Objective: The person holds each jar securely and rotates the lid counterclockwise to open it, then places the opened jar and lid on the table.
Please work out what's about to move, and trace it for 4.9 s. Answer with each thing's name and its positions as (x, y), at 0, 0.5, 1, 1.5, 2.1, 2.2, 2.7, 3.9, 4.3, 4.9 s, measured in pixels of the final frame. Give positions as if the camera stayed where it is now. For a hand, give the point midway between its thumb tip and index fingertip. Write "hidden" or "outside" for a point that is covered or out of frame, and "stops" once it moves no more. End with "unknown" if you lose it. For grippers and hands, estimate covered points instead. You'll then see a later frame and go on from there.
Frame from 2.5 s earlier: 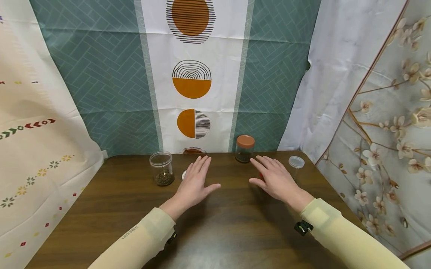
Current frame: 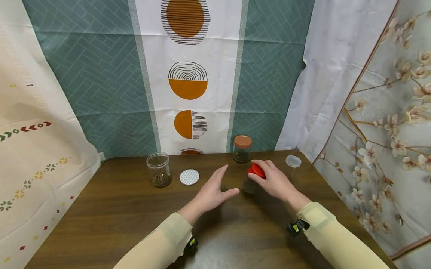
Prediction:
small clear jar of dried herbs: (251, 183) (243, 183) (235, 181) (229, 179) (223, 179) (221, 179) (218, 179) stops
red screw lid: (257, 171) (250, 172) (245, 171) (242, 169) (236, 170) (234, 171) (228, 171) (227, 173) stops
left hand: (231, 178) (228, 177) (227, 178) (226, 179) (223, 180) (223, 180) (219, 181) stops
right hand: (249, 169) (242, 168) (237, 169) (235, 166) (228, 167) (226, 167) (223, 166) stops

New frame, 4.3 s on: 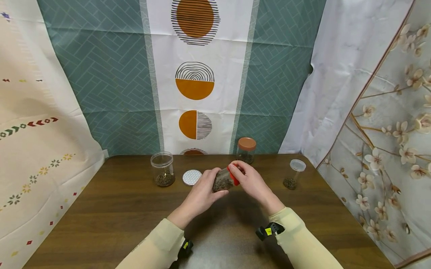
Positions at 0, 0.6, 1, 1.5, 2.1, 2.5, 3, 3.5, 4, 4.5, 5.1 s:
small clear jar of dried herbs: (222, 179) (222, 180) (222, 181) (222, 182) (221, 182) (221, 185) (220, 186) (219, 185) (219, 186) stops
red screw lid: (234, 175) (233, 175) (233, 176) (232, 176) (231, 177) (228, 178) (228, 178) (227, 177) (228, 178) stops
left hand: (223, 182) (223, 182) (223, 183) (222, 184) (221, 185) (221, 189) (218, 190) (220, 191) (222, 194) stops
right hand: (227, 166) (226, 167) (225, 168) (225, 169) (224, 170) (220, 171) (220, 172) (219, 173) (219, 175) (218, 178) (220, 181)

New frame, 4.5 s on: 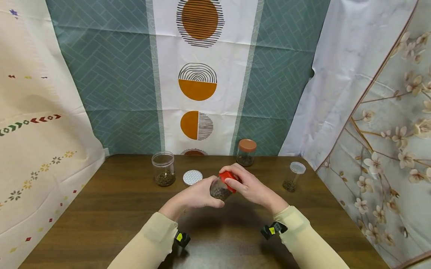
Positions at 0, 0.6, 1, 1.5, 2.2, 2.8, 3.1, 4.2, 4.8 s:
small clear jar of dried herbs: (220, 188) (219, 189) (220, 179) (222, 174) (222, 175) (223, 176) stops
red screw lid: (228, 180) (228, 181) (232, 175) (232, 172) (232, 172) (232, 172) (233, 171) (233, 173) (234, 175)
left hand: (222, 196) (223, 196) (221, 181) (217, 175) (218, 176) (219, 179) stops
right hand: (220, 178) (222, 181) (224, 170) (227, 162) (228, 162) (227, 163) (226, 165) (228, 170) (230, 168)

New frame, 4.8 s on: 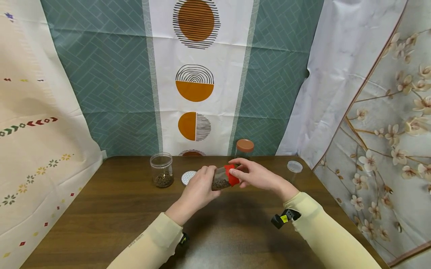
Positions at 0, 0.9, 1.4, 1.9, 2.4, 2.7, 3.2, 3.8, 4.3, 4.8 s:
right hand: (228, 168) (228, 171) (228, 172) (226, 172) (227, 175) (227, 176) (227, 178) (226, 173) (226, 175) (227, 177)

